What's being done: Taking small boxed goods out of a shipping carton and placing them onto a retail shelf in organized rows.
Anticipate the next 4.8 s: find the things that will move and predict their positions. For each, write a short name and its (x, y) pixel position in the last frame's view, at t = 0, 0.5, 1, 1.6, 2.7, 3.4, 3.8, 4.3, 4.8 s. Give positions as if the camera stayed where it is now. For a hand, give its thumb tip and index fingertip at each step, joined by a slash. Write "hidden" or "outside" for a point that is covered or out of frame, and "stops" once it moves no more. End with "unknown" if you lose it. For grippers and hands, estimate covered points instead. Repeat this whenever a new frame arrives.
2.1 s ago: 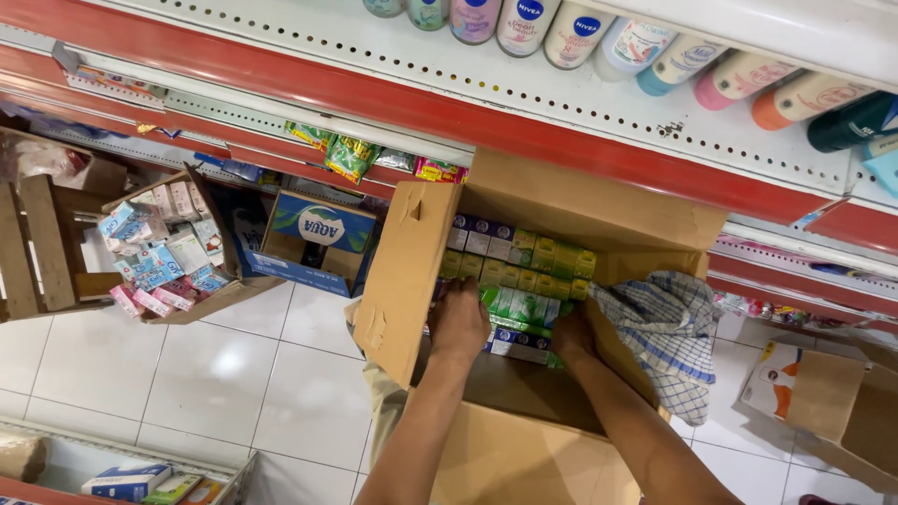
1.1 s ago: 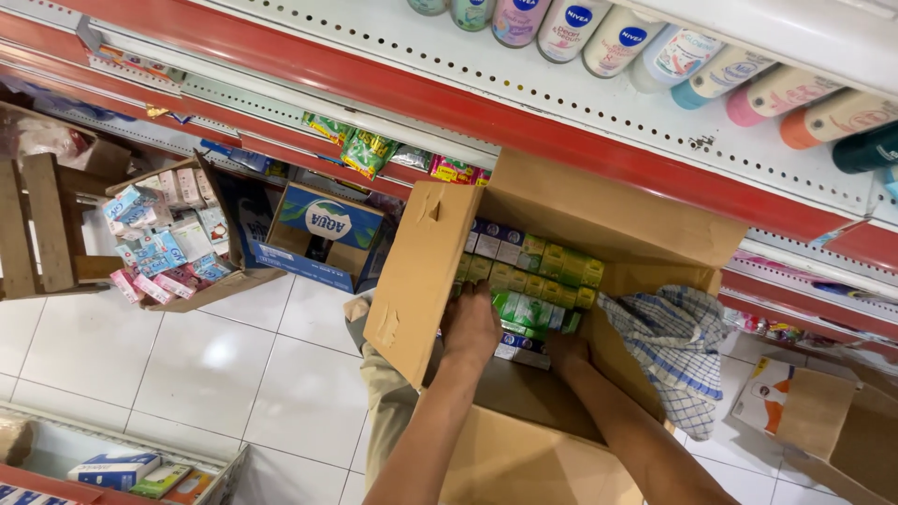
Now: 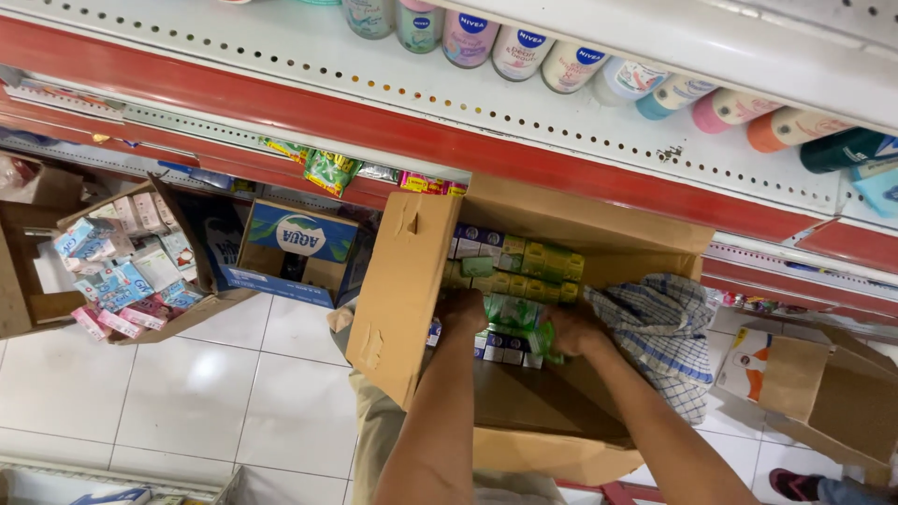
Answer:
blue and white checkered cloth: (662, 334) (662, 334) (662, 334) (662, 334) (662, 334) (662, 334) (648, 356) (648, 359) (637, 347)
wrapped row of green boxes: (516, 317) (516, 318) (521, 316) (517, 317) (515, 331) (498, 344) stops
left hand: (470, 319)/(465, 311) (479, 329)/(469, 315) (446, 348)/(432, 326) (498, 321)/(476, 299) (481, 293)/(466, 279) (469, 305)/(465, 299) (444, 279)/(418, 260) (441, 246)/(407, 238) (448, 251)/(444, 253)
right hand: (553, 351)/(543, 321) (522, 349)/(510, 323) (556, 338)/(557, 318) (550, 352)/(556, 337) (540, 345)/(538, 324) (584, 394)/(584, 380) (639, 425)/(659, 401) (652, 428)/(695, 376) (649, 415)/(692, 373)

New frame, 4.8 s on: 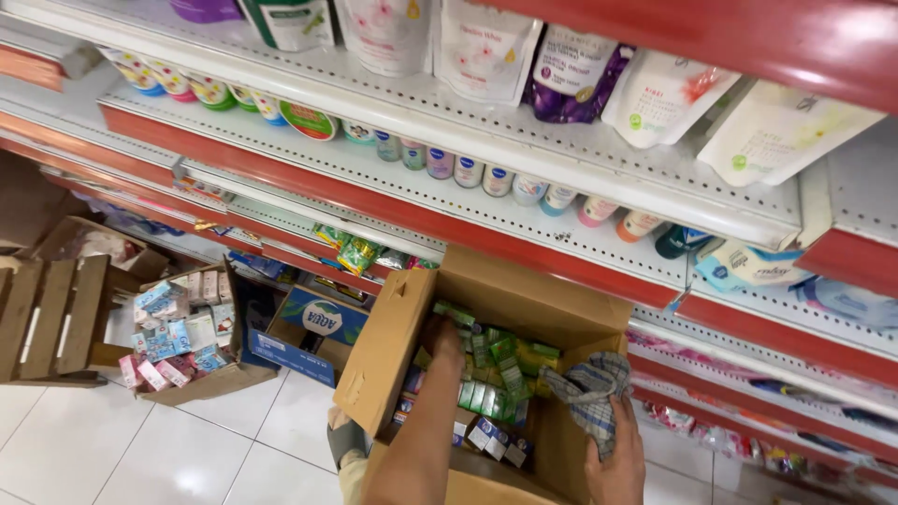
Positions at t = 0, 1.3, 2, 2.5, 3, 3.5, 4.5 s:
blue and white checkered cloth: (592, 393) (503, 347) (458, 327) (478, 380) (477, 402) (520, 369) (619, 405)
medium green medicated oil box: (446, 337) (445, 307) (439, 283) (440, 302) (476, 333) (475, 355) (473, 301)
left hand: (451, 314)/(448, 318) (417, 276)/(454, 286) (406, 288)/(448, 284) (409, 266)/(446, 263) (444, 287)/(479, 306) (479, 329)/(489, 335) (457, 308)/(454, 297)
right hand: (591, 437)/(617, 395) (504, 362)/(505, 336) (434, 322)/(441, 302) (457, 380)/(477, 365) (459, 419)/(471, 394) (501, 387)/(507, 366) (598, 444)/(616, 403)

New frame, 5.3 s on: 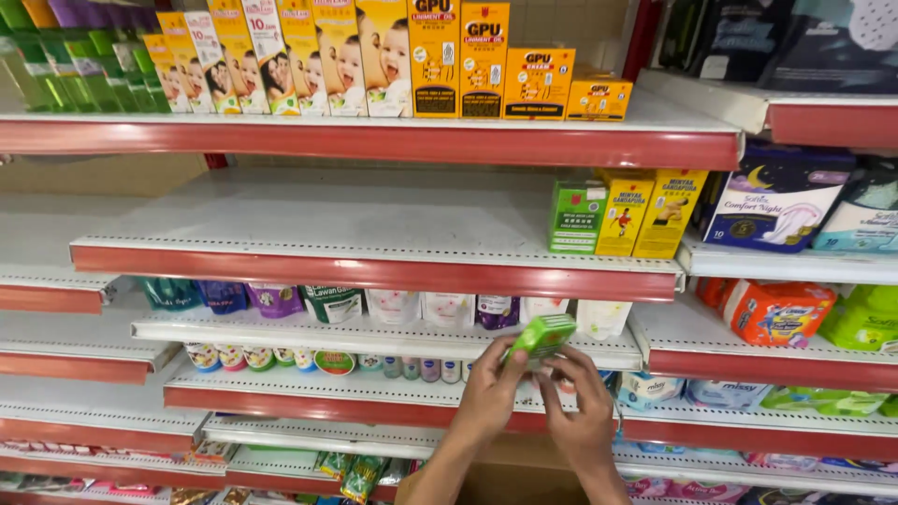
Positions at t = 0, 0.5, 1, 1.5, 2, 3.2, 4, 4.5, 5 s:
medium green medicated oil box: (542, 339) (518, 224) (530, 223) (532, 222) (532, 222) hidden hidden hidden (550, 226)
small green medicated oil box: hidden hidden hidden hidden hidden hidden outside outside (437, 495)
large brown shipping carton: (519, 474) (519, 474) (519, 474) (519, 474) (519, 474) outside outside stops
left hand: (514, 347)/(528, 344) (497, 216)/(494, 212) (520, 238)/(512, 225) (524, 239)/(515, 227) (524, 239)/(515, 227) outside/(433, 476) outside/(436, 478) (461, 488)/(464, 470) (408, 459)/(457, 436)
right hand: (536, 381)/(544, 356) (568, 268)/(571, 259) (568, 269)/(572, 243) (569, 267)/(571, 242) (569, 268)/(571, 243) outside outside outside/(495, 503) outside

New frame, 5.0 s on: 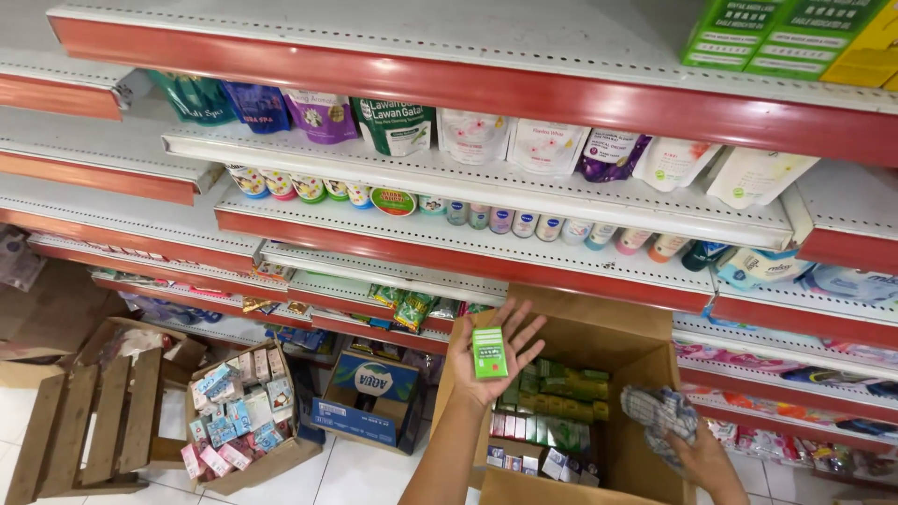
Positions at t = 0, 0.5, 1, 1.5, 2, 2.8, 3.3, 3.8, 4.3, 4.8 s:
blue and white checkered cloth: (659, 418) (515, 353) (496, 346) (498, 335) (539, 314) (576, 310) (536, 379) (672, 427) (664, 415) (664, 415)
small green medicated oil box: (488, 353) hidden hidden hidden (492, 321) (499, 323) (502, 325) (554, 340) (597, 236) (588, 22)
left hand: (460, 317)/(513, 300) (485, 331)/(524, 321) (480, 327)/(503, 324) (487, 329)/(513, 315) (488, 325)/(490, 316) (487, 318)/(494, 291) (463, 308)/(508, 302) (545, 332)/(559, 308) (631, 254)/(616, 223) (602, 32)/(585, 6)
right hand: (666, 431)/(678, 403) (503, 406)/(507, 354) (516, 373)/(510, 336) (524, 368)/(511, 331) (533, 334)/(540, 301) (596, 315)/(583, 316) (578, 402)/(556, 369) (658, 465)/(668, 431) (636, 330)/(653, 287) (670, 110)/(694, 73)

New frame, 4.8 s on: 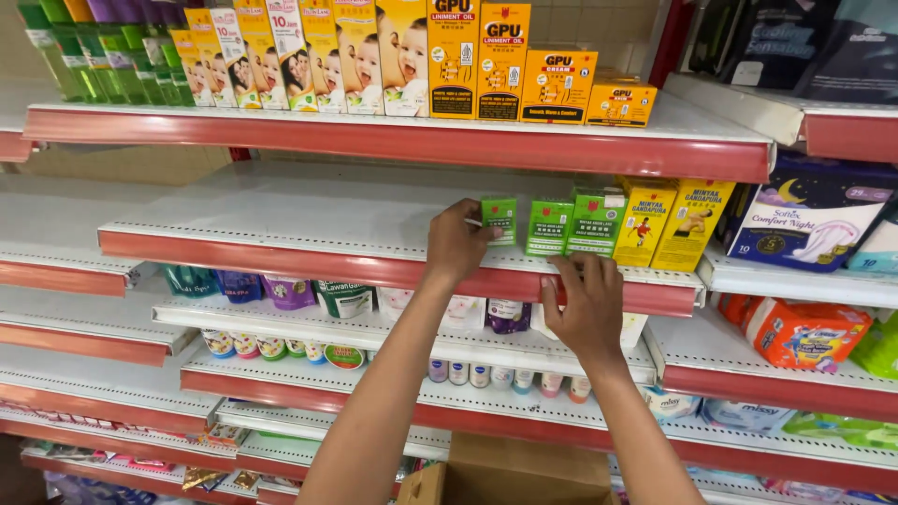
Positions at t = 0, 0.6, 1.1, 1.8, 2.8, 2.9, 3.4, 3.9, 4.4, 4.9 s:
small green medicated oil box: (498, 220) (508, 229) (512, 226) hidden hidden hidden hidden (520, 239) stops
small green medicated oil box: hidden hidden hidden hidden outside outside outside outside (464, 497) (449, 484)
large brown shipping carton: (519, 474) (519, 474) (519, 474) outside outside outside outside stops
left hand: (497, 230)/(485, 215) (509, 240)/(501, 221) (516, 243)/(503, 221) (460, 449)/(454, 431) outside/(436, 460) outside/(436, 463) outside outside/(478, 487) outside/(474, 495) (427, 485)/(447, 483)
right hand: (545, 279)/(554, 257) (546, 275)/(555, 251) (547, 273)/(556, 249) outside/(537, 498) outside outside outside/(547, 496) outside outside outside

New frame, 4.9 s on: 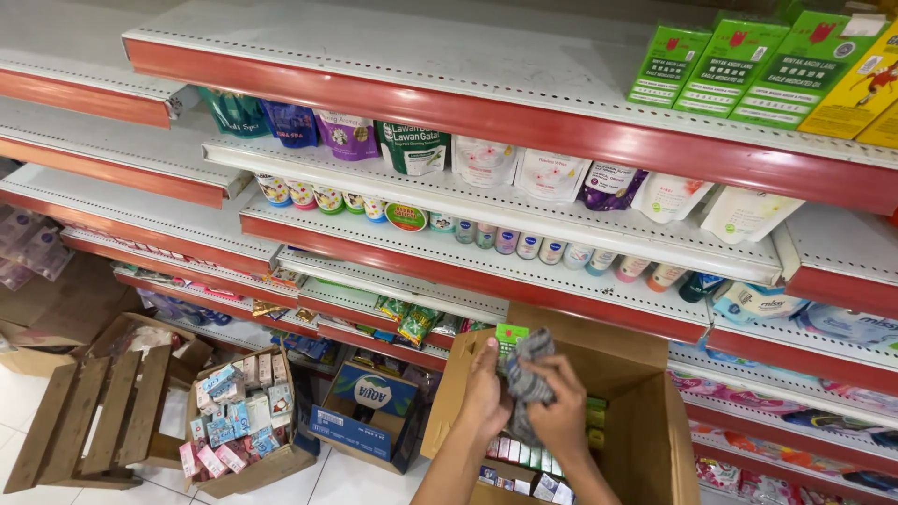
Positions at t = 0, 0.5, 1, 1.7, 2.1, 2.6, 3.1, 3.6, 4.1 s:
blue and white checkered cloth: (528, 373) (523, 364) (536, 362) (569, 390) (540, 388) (550, 396) (474, 437) (482, 435) hidden
small green medicated oil box: (511, 341) (514, 359) (517, 378) (506, 352) (503, 351) (500, 351) (431, 319) (505, 318) (647, 100)
left hand: (490, 339)/(508, 339) (504, 349)/(508, 325) (501, 352)/(532, 349) (479, 336)/(510, 333) (520, 364)/(517, 327) (484, 340)/(503, 339) (405, 315)/(421, 303) (503, 310)/(490, 291) (620, 114)/(622, 64)
right hand: (539, 395)/(524, 363) (535, 365)/(523, 331) (543, 353)/(535, 320) (593, 376)/(581, 347) (563, 381)/(534, 348) (558, 391)/(539, 359) (525, 388)/(519, 403) (535, 378)/(548, 344) (636, 143)/(659, 131)

